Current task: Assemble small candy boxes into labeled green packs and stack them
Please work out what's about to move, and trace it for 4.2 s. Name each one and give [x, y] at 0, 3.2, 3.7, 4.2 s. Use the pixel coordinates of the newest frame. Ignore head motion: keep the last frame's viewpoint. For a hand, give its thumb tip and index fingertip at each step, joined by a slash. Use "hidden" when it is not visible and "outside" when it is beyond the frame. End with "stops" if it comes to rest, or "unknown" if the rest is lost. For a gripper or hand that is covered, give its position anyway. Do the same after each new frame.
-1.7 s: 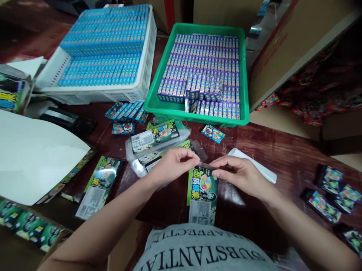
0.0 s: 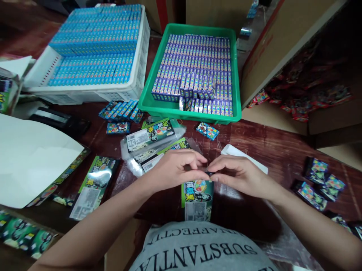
green labeled candy pack: [198, 197] [100, 175] stops
green labeled candy pack: [164, 154] hidden [184, 147] [197, 150]
small purple candy box: hidden [218, 85] [244, 143] [242, 151]
right hand: [217, 180]/[209, 174] [212, 96]/[211, 75] [247, 138]/[244, 134] [240, 147]/[237, 137]

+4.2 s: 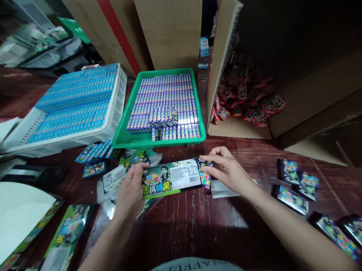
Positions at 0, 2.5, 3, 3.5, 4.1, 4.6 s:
green labeled candy pack: [169, 178] hidden hidden [173, 180] [226, 197] [184, 204]
small red candy box: hidden [250, 168] [261, 175] [276, 191] [276, 191] [264, 200]
small green candy box: hidden hidden hidden [273, 170] [284, 204] [235, 230]

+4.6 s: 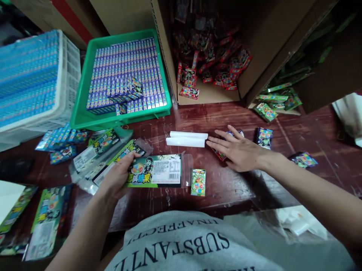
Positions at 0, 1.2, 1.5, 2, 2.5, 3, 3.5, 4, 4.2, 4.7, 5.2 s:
green labeled candy pack: [154, 171] [132, 191] [139, 192] [139, 193] [137, 189] [136, 184] [129, 188] [141, 178] [151, 174] [161, 194] [166, 185]
small green candy box: [198, 182] [198, 182] [180, 188] [180, 188] [177, 180] [180, 165] [175, 182] hidden hidden hidden hidden
left hand: [136, 154]/[137, 157] [112, 178]/[117, 179] [120, 178]/[125, 180] [120, 175]/[126, 179] [118, 173]/[123, 176] [115, 171]/[120, 174] [108, 172]/[115, 176] [113, 173]/[123, 174] [109, 178]/[131, 169] [158, 181]/[150, 162] [163, 173]/[156, 156]
right hand: [228, 160]/[209, 143] [193, 197]/[188, 168] [187, 208]/[180, 167] [186, 205]/[176, 171] [185, 194]/[173, 163] [181, 185]/[179, 155] [181, 189]/[172, 168] [175, 174]/[174, 157] [179, 167]/[181, 151] [171, 165]/[175, 154] [178, 160]/[178, 154]

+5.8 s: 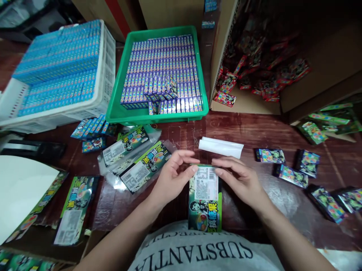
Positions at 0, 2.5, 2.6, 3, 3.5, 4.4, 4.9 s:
green labeled candy pack: [205, 197] [202, 183] stops
white sticker sheet: hidden outside outside [299, 160] [244, 170] [238, 153] [233, 144]
right hand: [218, 173]/[213, 164] outside outside outside [289, 144]/[281, 148] [266, 124]/[263, 133] [282, 111]/[275, 114]

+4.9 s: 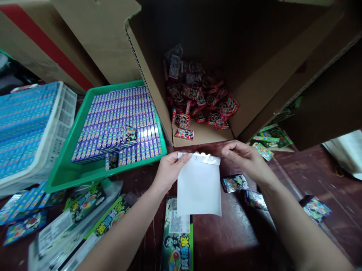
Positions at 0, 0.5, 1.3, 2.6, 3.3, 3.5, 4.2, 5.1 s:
green labeled candy pack: [178, 236] [178, 236] [177, 269] outside outside outside outside outside
green labeled candy pack: [99, 230] [99, 230] [99, 230] [99, 230] [99, 230] [99, 230] [102, 250] outside
white sticker sheet: [199, 184] [205, 180] [211, 182] stops
left hand: [192, 155]/[192, 159] [191, 169]/[185, 162] [158, 238]/[163, 237] outside outside outside outside/[73, 255] outside
right hand: [223, 153]/[222, 153] [227, 156]/[231, 139] [172, 236]/[163, 204] outside/[129, 222] outside/[106, 267] outside [123, 259]/[98, 224] [107, 270]/[107, 252]

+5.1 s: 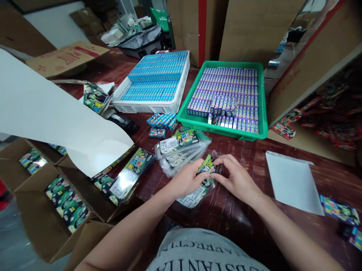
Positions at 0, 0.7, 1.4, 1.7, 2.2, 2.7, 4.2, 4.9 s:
green labeled candy pack: [199, 181] [192, 175] [196, 177] [190, 187] [188, 183] [188, 183] [188, 183] hidden
small blue candy box: hidden hidden hidden hidden [169, 125] hidden hidden [227, 159]
small purple candy box: hidden hidden hidden hidden hidden [213, 99] [243, 169] [245, 166]
small red candy box: [283, 131] [283, 131] [283, 131] [283, 131] [283, 131] [283, 131] [293, 134] [261, 179]
left hand: [209, 173]/[207, 174] [193, 171]/[195, 168] [186, 167]/[187, 160] [183, 172]/[186, 164] [173, 155]/[167, 139] [214, 108]/[217, 89] [241, 174]/[249, 167] [235, 165]/[238, 149]
right hand: [213, 174]/[214, 165] [201, 155]/[201, 148] [205, 183]/[209, 171] [186, 147]/[188, 132] [169, 130]/[166, 108] unknown

